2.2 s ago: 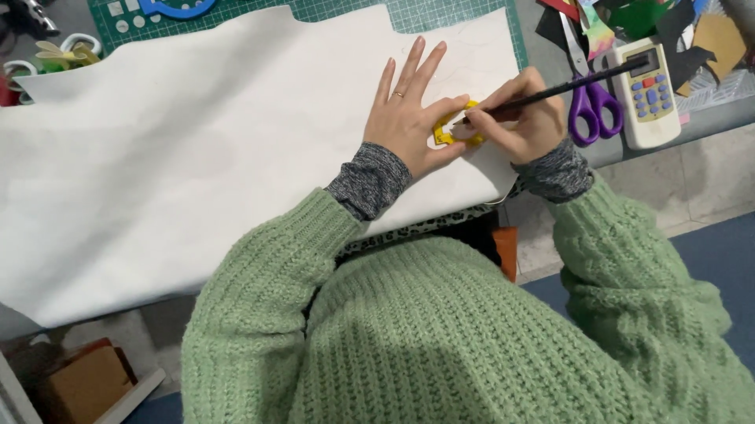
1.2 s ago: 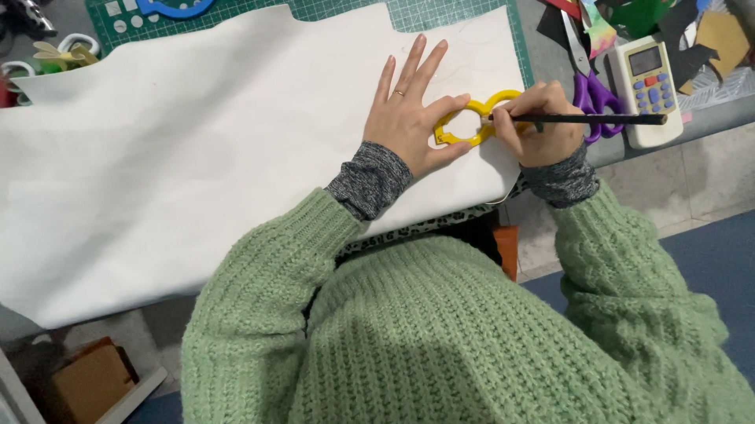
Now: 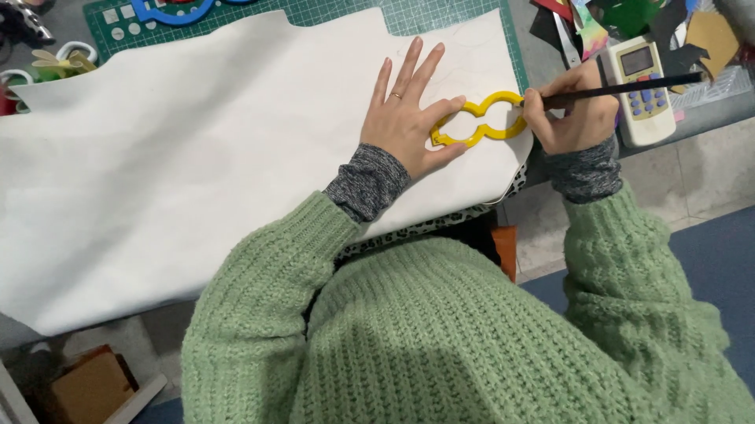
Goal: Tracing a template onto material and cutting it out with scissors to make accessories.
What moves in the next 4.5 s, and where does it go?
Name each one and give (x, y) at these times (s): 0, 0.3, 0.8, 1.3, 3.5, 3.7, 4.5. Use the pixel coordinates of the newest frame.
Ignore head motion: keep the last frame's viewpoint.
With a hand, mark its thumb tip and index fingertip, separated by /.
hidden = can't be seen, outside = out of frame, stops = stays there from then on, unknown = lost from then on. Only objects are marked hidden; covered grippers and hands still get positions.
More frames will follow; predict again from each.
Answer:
yellow bow template: (481, 120) (483, 119) (484, 121) (488, 121) hidden outside hidden
black pencil: (609, 91) (618, 87) (622, 91) (597, 101) hidden hidden (516, 41)
purple-handled scissors: (572, 59) (572, 59) (572, 59) (572, 59) (572, 59) (572, 59) (614, 91)
left hand: (463, 146)/(457, 108) (464, 147)/(458, 108) (466, 145)/(458, 108) (467, 147)/(460, 107) (458, 154)/(431, 167) (406, 110)/(415, 128) (441, 103)/(436, 100)
right hand: (529, 90)/(554, 90) (537, 90)/(565, 92) (531, 98)/(556, 98) (514, 108)/(537, 103) unknown

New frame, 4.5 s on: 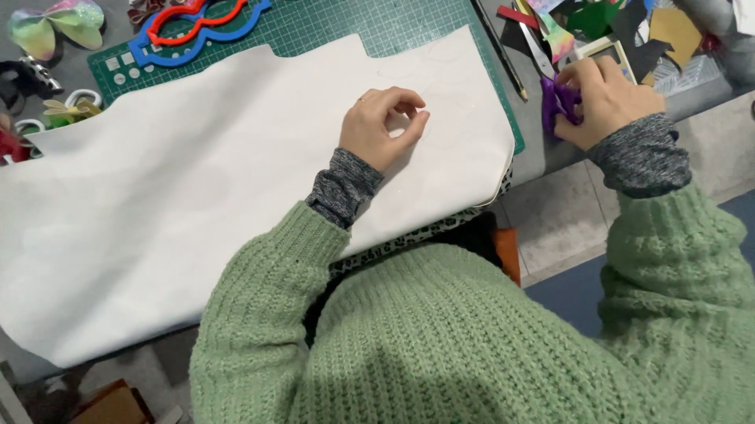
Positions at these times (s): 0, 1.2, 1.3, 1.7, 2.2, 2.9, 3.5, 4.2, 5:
purple-handled scissors: (551, 80) (596, 114) (578, 109) (537, 106) (521, 104) (508, 109) (502, 120) (474, 129) (442, 137)
large white sheet of material: (236, 186) (216, 191) (216, 190) (217, 183) (216, 177) stops
left hand: (419, 111)/(414, 108) (493, 116)/(485, 108) (493, 114)/(483, 107) (492, 114)/(480, 109) (493, 112)/(481, 107) (493, 112)/(478, 107) (491, 106)/(479, 101) (490, 103)/(483, 96) (494, 98)/(486, 91)
right hand: (556, 116)/(570, 80) (638, 156)/(620, 129) (623, 154)/(603, 128) (597, 150)/(572, 122) (589, 143)/(564, 96) (577, 153)/(548, 108) (566, 165)/(538, 125) (540, 176)/(537, 136) (505, 200)/(490, 152)

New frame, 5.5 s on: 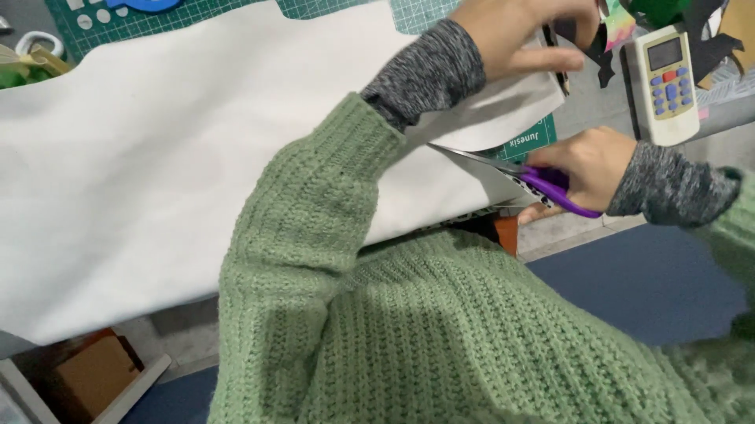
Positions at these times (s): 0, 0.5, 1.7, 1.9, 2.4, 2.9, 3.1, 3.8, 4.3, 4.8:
purple-handled scissors: (519, 173) (523, 202) (533, 221) (535, 210) (524, 199) (521, 199) (515, 193) (516, 184) (508, 178) (506, 166)
left hand: (576, 72)/(567, 43) (460, 102)/(424, 30) (524, 60)/(504, 29) (533, 92)/(514, 38) (530, 85)/(528, 22) (529, 83)/(526, 20) (529, 82)/(526, 21) (530, 82)/(532, 15) (526, 81)/(525, 21) (528, 80)/(529, 20)
right hand: (525, 226)/(533, 177) (531, 221)/(554, 200) (504, 252)/(555, 235) (512, 238)/(554, 217) (493, 235)/(544, 213) (491, 234)/(540, 217) (484, 232)/(526, 201) (486, 224)/(521, 195) (479, 217)/(515, 184) (475, 208)/(514, 180)

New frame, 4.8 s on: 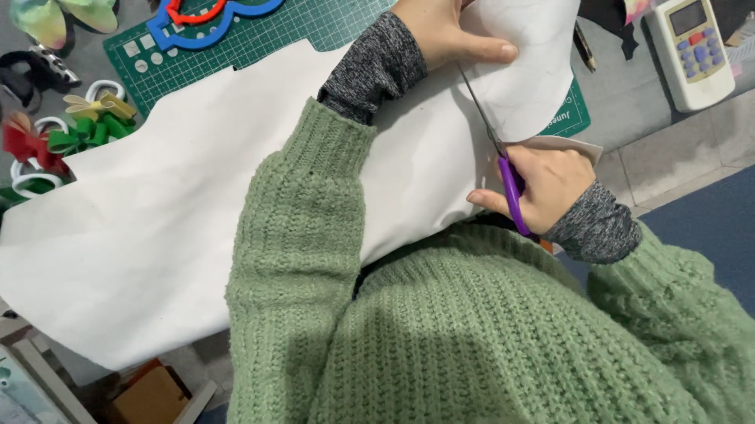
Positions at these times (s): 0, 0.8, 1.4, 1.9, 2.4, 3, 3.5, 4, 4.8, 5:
purple-handled scissors: (500, 151) (506, 132) (515, 111) (503, 111) (482, 114) (481, 118) (454, 143) (452, 138) (444, 127) (443, 122)
large white sheet of material: (238, 173) (227, 170) (218, 167) (217, 169) (217, 168) (216, 173) (214, 177) (208, 178) (193, 202) (193, 203)
left hand: (511, 62)/(506, 2) (496, 28)/(474, 14) (495, 39)/(487, 10) (491, 37)/(484, 11) (493, 35)/(479, 4) (495, 32)/(486, 1) (497, 26)/(484, 0) (476, 27)/outside (409, 60)/(384, 13) (410, 68)/(393, 24)
right hand: (473, 196)/(510, 164) (493, 185)/(518, 162) (533, 169)/(548, 131) (516, 171)/(531, 127) (477, 174)/(511, 123) (476, 179)/(504, 129) (424, 190)/(463, 168) (425, 188)/(456, 175) (417, 180)/(444, 167) (417, 177)/(445, 163)

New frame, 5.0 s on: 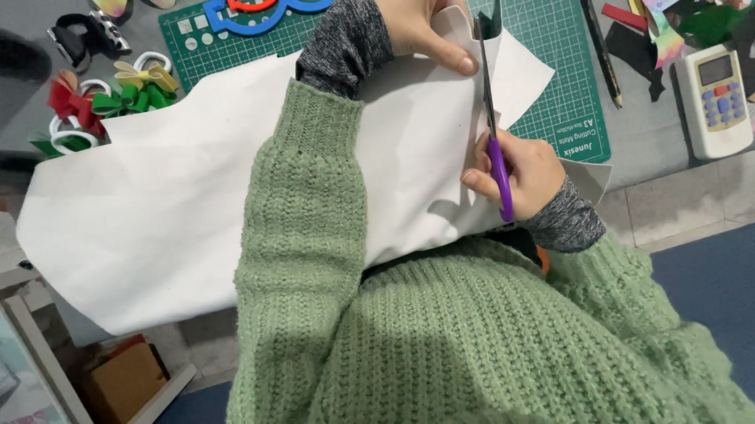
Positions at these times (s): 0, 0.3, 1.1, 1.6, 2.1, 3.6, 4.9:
purple-handled scissors: (491, 127) (493, 115) (530, 98) (583, 100) (622, 174) (534, 54) (541, 87)
large white sheet of material: (242, 172) (245, 172) (242, 185) (344, 190) (395, 260) (367, 291) (367, 291)
small white piece of material with pencil outlines: (517, 77) (517, 77) (517, 77) (517, 77) (517, 77) (439, 56) (372, 139)
left hand: (466, 74)/(452, 34) (469, 74)/(452, 36) (476, 87)/(480, 42) (272, 122)/(262, 89) (361, 259)/(333, 222) (418, 67)/(402, 28) (387, 193)/(374, 158)
right hand: (460, 175)/(486, 167) (457, 162)/(483, 160) (460, 141)/(506, 131) (496, 137)/(537, 134) (550, 212)/(593, 209) (490, 75)/(517, 47) (479, 124)/(496, 115)

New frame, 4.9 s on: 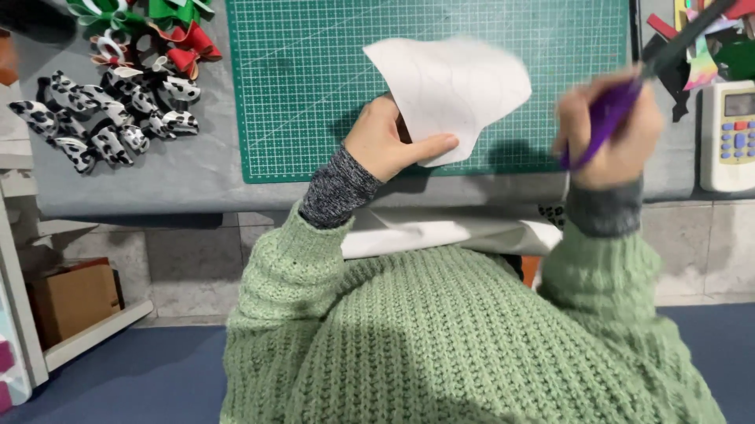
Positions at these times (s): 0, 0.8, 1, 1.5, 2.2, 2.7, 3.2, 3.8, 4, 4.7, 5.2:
purple-handled scissors: (642, 77) (472, 180) (474, 183) (473, 176) (477, 179) (475, 179) (480, 178) stops
small white piece of material with pencil outlines: (451, 91) (435, 76) stops
left hand: (452, 147)/(442, 113) (451, 142)/(439, 106) (456, 135)/(433, 93) (458, 133)/(432, 89) (458, 134)/(436, 96) (453, 125)/(436, 83) (462, 140)/(447, 107) (462, 143)/(452, 115) (461, 142)/(451, 116) (463, 141)/(452, 112) (459, 140)/(447, 107)
right hand: (566, 100)/(581, 99) (449, 231)/(464, 205) (448, 232)/(462, 205) (445, 227)/(461, 199) (446, 231)/(465, 206) (446, 229)/(468, 206) (452, 226)/(464, 208) (454, 228)/(461, 211) (454, 228)/(466, 213) (458, 228)/(467, 208) (458, 229)/(472, 217)

